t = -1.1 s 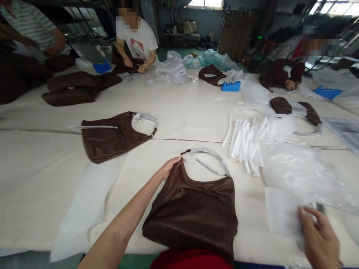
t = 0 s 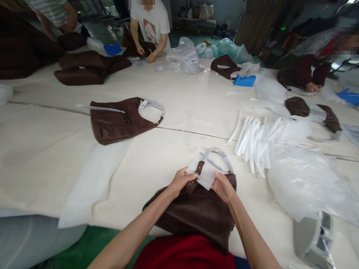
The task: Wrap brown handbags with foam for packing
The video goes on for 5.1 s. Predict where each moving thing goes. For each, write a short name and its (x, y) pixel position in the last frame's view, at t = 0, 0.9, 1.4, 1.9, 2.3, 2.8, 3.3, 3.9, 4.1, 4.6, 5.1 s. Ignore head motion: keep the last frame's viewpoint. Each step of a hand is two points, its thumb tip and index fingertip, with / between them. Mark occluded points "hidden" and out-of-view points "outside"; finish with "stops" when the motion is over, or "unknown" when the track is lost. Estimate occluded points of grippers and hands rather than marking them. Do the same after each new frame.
brown handbag: (194, 209) (198, 209) (198, 208) (196, 205) (197, 204) (201, 200) (200, 198) (202, 194) (204, 195) (199, 200) (212, 204)
small white foam sheet: (203, 172) (203, 172) (199, 170) (200, 175) (201, 172) (201, 175) (200, 178) (197, 177) (197, 176) (201, 175) (206, 175)
left hand: (200, 175)/(198, 172) (200, 178)/(202, 171) (201, 177)/(203, 176) (202, 180)/(201, 181) (199, 177)/(200, 178) (202, 181)/(203, 181) (199, 179)/(200, 177) (193, 168)/(195, 173) (201, 173)/(199, 183) (202, 175)/(198, 182) (208, 180)/(203, 182)
right hand: (214, 169)/(208, 167) (212, 178)/(211, 166) (202, 174)/(205, 174) (202, 179)/(202, 175) (203, 176)/(205, 177) (208, 179)/(199, 174) (207, 177)/(203, 176) (207, 174)/(200, 180) (204, 172)/(200, 181) (206, 173)/(202, 176) (248, 198)/(245, 196)

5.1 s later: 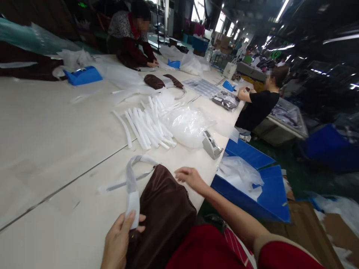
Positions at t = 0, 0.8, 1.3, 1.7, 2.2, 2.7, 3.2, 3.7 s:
brown handbag: (163, 217) (165, 215) (165, 214) (164, 222) (154, 246) (150, 248) (158, 235) (160, 228)
small white foam sheet: (133, 209) (137, 207) (137, 207) (141, 207) (140, 213) (139, 217) (133, 223) (137, 224)
piece of clear tape: hidden hidden (226, 155) (203, 172) (145, 214) (139, 219) hidden hidden
left hand: (137, 210)/(139, 215) (143, 210)/(140, 213) (143, 211)/(139, 213) (145, 209)/(143, 216) (143, 214)/(145, 219) (137, 220)/(146, 221) (135, 223)/(141, 223) (137, 223)/(142, 217)
right hand: (176, 175)/(176, 175) (215, 144)/(218, 146) (225, 151)/(228, 153) unknown

